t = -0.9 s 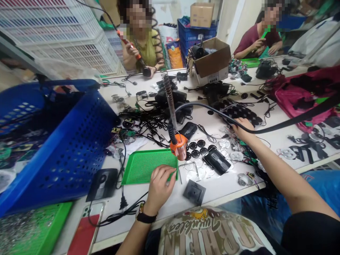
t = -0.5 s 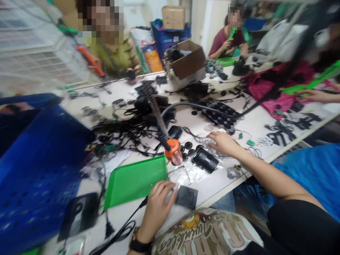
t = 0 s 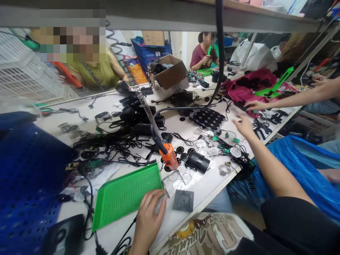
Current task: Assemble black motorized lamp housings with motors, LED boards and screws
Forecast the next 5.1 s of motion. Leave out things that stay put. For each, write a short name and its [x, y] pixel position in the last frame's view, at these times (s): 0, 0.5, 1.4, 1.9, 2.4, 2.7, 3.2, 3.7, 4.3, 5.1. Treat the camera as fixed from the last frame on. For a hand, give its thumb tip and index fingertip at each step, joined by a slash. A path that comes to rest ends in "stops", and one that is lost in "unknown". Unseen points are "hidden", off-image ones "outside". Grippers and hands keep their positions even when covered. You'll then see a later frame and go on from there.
black lamp housing shell: hidden [233, 119] [189, 186] [163, 201] [160, 211] [149, 207] [157, 212] [164, 211] stops
small silver motor with clear lens: hidden hidden [211, 138] [213, 143] [160, 194] [157, 195] [160, 192] [156, 191] [155, 192] [153, 195]
left hand: [165, 198]/[167, 193] [165, 199]/[167, 194] [183, 182]/[186, 177] [144, 198]/[158, 190] [150, 207]/[162, 186] [142, 213]/[143, 191] [109, 242]/[154, 195] [156, 211]/[164, 193] [152, 208]/[165, 190] [149, 208]/[163, 190]
right hand: [231, 121]/[231, 119] [235, 118]/[238, 118] [205, 158]/[204, 145] [215, 141]/[215, 140] [168, 188]/[169, 188] [168, 193]/[171, 188] [165, 188]/[169, 185] [165, 187]/[168, 187] [160, 188]/[164, 190] [160, 189]/[163, 190]

